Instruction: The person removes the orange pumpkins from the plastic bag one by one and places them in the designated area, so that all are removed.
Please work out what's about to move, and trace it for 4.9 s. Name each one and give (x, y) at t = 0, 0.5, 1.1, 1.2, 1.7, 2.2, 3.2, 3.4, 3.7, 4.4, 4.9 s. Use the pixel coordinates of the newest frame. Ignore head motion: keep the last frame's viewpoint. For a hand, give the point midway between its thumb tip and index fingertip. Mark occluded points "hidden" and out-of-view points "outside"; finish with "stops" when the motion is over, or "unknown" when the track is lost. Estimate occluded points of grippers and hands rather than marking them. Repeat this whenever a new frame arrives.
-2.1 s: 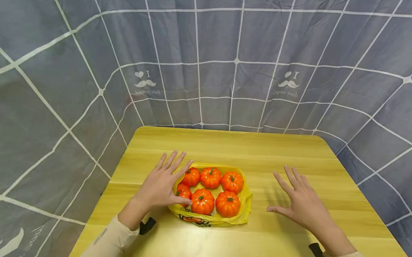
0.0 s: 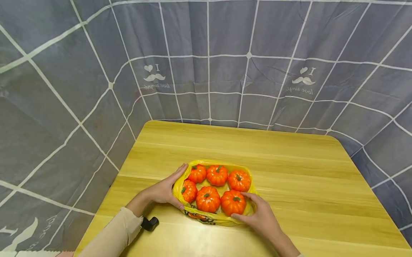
small orange pumpkin: (233, 203) (253, 189) (319, 178) (325, 180) (331, 183) stops
small orange pumpkin: (239, 181) (239, 181) (239, 181) (239, 181) (239, 181) (239, 181) (239, 181) (240, 180) (251, 174) (308, 180) (306, 181)
right hand: (234, 205) (256, 192) (321, 181) (327, 181) (334, 182) (289, 172) (237, 180) (238, 180) (251, 175) (306, 179) (308, 178)

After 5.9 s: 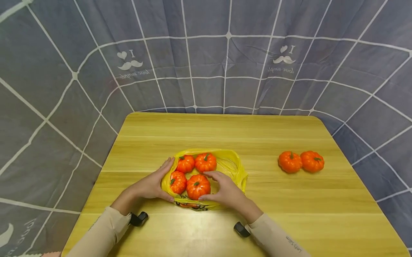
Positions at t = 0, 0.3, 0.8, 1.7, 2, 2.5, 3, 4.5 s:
small orange pumpkin: (198, 187) (198, 188) (202, 182) (258, 158) (265, 160) stops
right hand: (199, 186) (196, 189) (201, 182) (259, 158) (266, 160) (263, 157) (231, 159) (207, 168)

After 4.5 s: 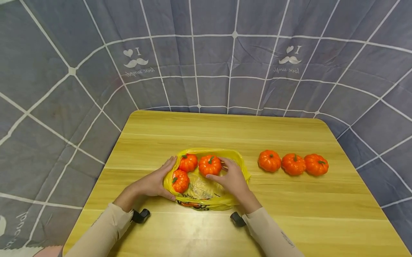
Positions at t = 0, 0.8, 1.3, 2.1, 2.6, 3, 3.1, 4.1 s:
small orange pumpkin: (210, 166) (268, 173) (318, 188) (322, 185) stops
right hand: (210, 167) (271, 175) (322, 190) (309, 174) (236, 167) (194, 176) (190, 178) (179, 184)

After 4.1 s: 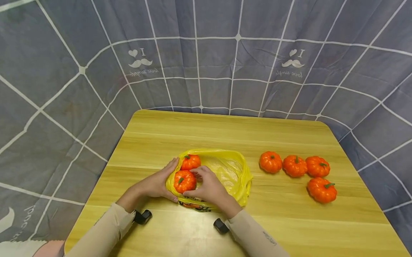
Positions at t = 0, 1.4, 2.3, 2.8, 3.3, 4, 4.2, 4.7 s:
small orange pumpkin: (185, 181) (297, 182) stops
small orange pumpkin: (191, 163) (191, 163) (191, 163) (191, 163) (192, 162) (195, 165) (205, 167) (254, 170)
right hand: (183, 184) (300, 186) (262, 165) (212, 164) (191, 163) (195, 166) (206, 168) (256, 172)

